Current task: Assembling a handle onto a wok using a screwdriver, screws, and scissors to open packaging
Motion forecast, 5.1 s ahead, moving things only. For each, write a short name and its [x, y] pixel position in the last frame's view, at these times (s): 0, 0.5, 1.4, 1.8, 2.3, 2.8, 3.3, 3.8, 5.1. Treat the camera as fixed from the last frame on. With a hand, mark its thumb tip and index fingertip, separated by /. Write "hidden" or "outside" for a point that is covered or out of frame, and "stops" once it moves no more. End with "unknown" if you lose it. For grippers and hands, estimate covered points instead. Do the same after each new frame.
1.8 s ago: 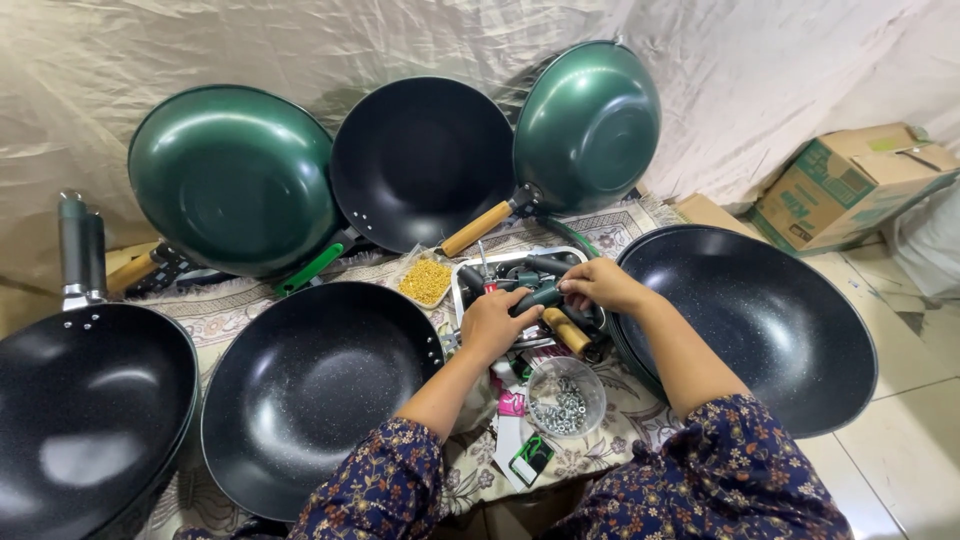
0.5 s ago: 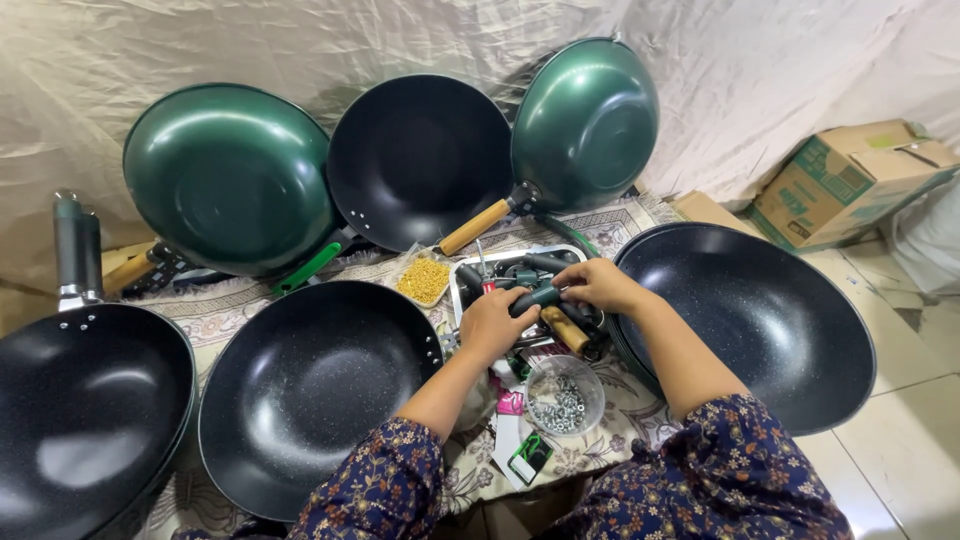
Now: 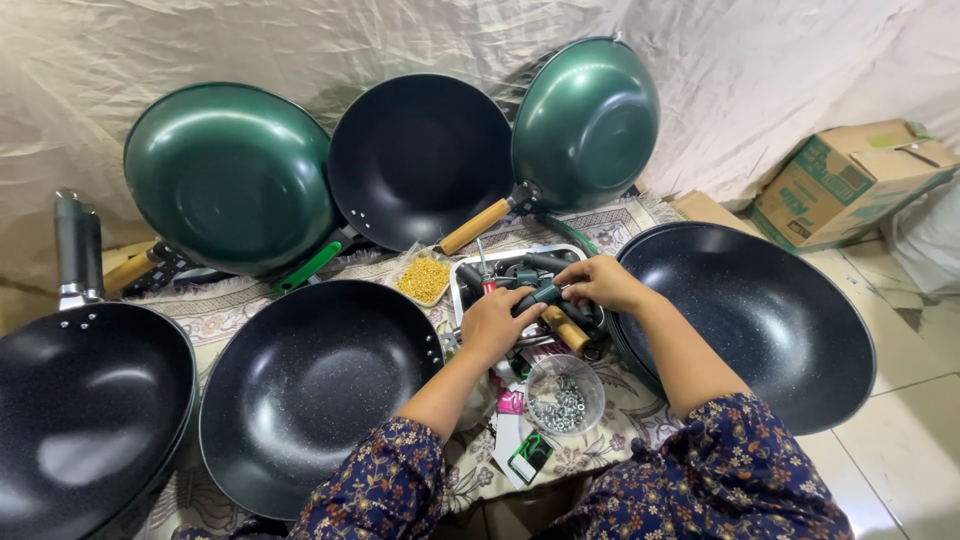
right hand: [568, 297]/[558, 283] [566, 290]/[559, 277] [568, 301]/[561, 275] [570, 303]/[556, 282] [566, 276]/[559, 270] [570, 307]/[556, 278] [564, 291]/[557, 283] stops

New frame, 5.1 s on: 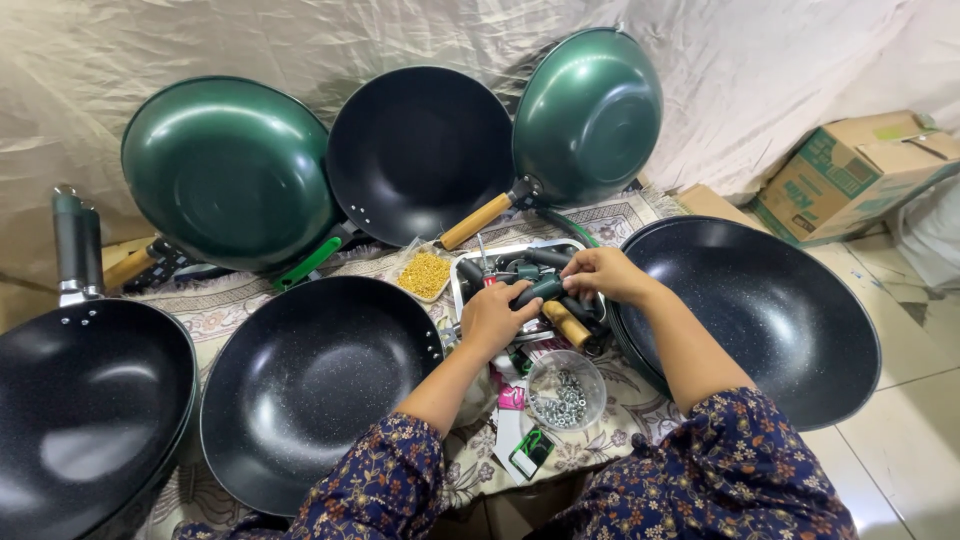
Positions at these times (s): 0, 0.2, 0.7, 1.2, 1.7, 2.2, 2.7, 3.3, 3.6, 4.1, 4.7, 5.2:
right hand: [566, 286]/[565, 277] [566, 275]/[564, 281] [570, 301]/[565, 273] [564, 278]/[564, 280] [572, 305]/[561, 278] [563, 277]/[560, 281] [573, 298]/[567, 276] [570, 296]/[562, 279] [564, 284]/[562, 278] [573, 280]/[561, 272] [571, 309]/[561, 282] [567, 283]/[562, 278]

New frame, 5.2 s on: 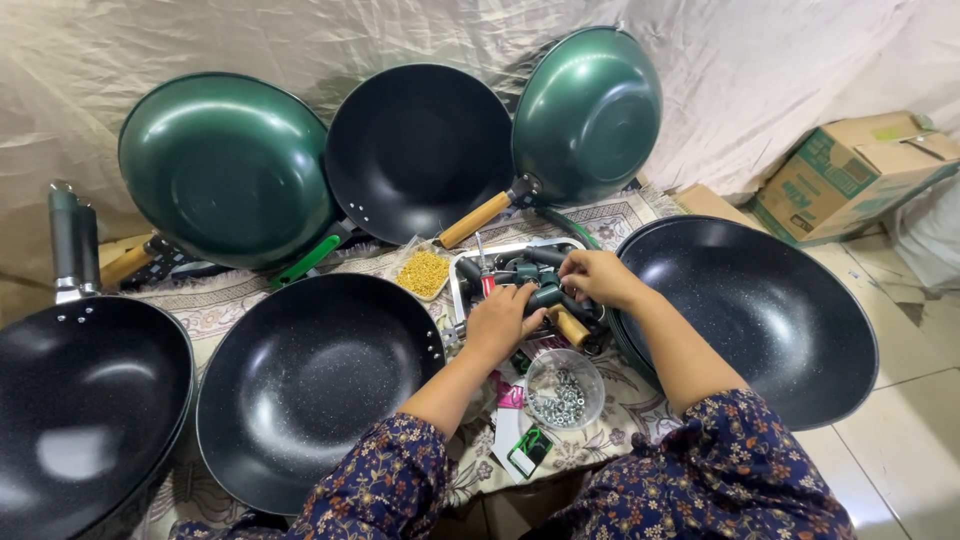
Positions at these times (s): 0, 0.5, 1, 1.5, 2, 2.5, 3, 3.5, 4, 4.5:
right hand: [566, 283]/[561, 278] [569, 306]/[553, 279] [571, 304]/[562, 280] [574, 301]/[553, 280] [571, 304]/[564, 279] [568, 297]/[553, 279] [564, 292]/[557, 279] [564, 278]/[557, 281] [566, 286]/[565, 279] [568, 298]/[561, 283]

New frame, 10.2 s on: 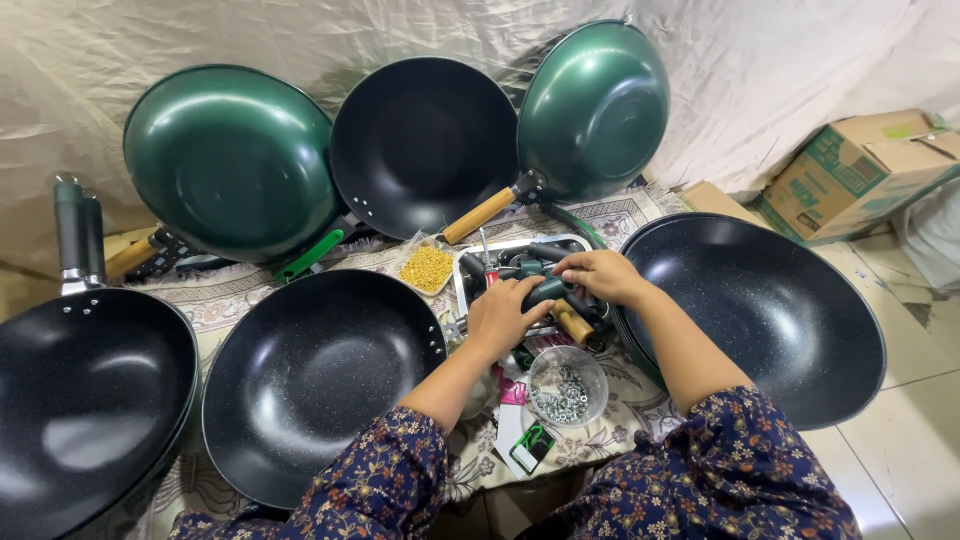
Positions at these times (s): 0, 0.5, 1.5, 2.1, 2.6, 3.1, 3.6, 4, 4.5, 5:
right hand: [567, 280]/[558, 275] [579, 289]/[557, 267] [566, 277]/[569, 287] [571, 302]/[563, 276] [570, 298]/[566, 283] [569, 290]/[565, 281] [568, 275]/[574, 289] [566, 277]/[576, 292] [571, 302]/[563, 270] [569, 298]/[566, 279]

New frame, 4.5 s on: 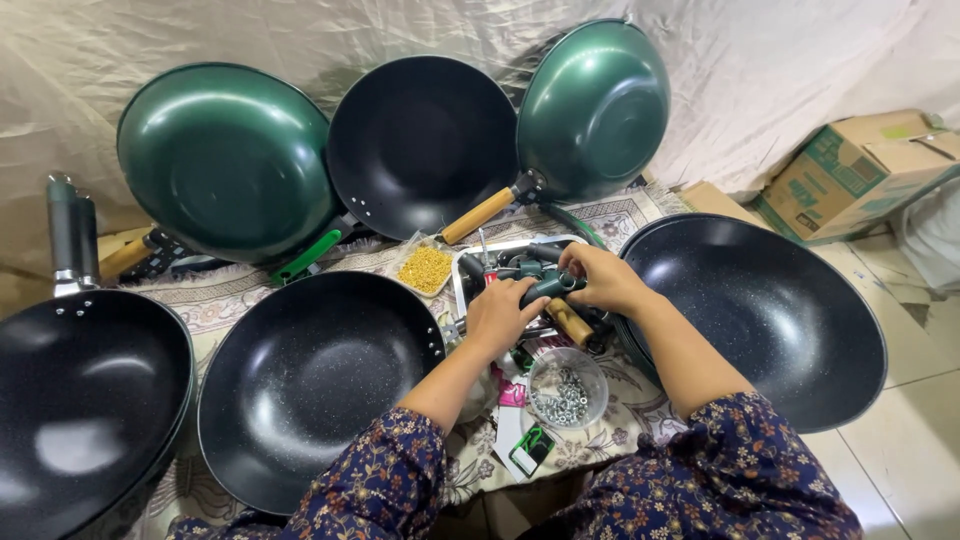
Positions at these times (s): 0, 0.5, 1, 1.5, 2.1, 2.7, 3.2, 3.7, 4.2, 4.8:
dark green wok handle: [542, 288] [542, 290] [543, 293] [543, 292] [539, 294] [540, 294] [540, 294] [540, 292] [531, 296] [487, 313]
left hand: [543, 300]/[532, 285] [544, 303]/[533, 288] [545, 304]/[533, 289] [544, 303]/[533, 290] [543, 308]/[532, 286] [540, 310]/[532, 286] [539, 310]/[533, 286] [539, 308]/[531, 284] [503, 305]/[501, 283] [415, 278]/[412, 268]
right hand: [571, 302]/[563, 269] [569, 298]/[566, 279] [570, 297]/[567, 282] [570, 298]/[565, 283] [570, 295]/[564, 280] [565, 287]/[566, 284] [565, 285]/[570, 285] [565, 283]/[566, 284] [566, 271]/[563, 263] [447, 256]/[446, 254]

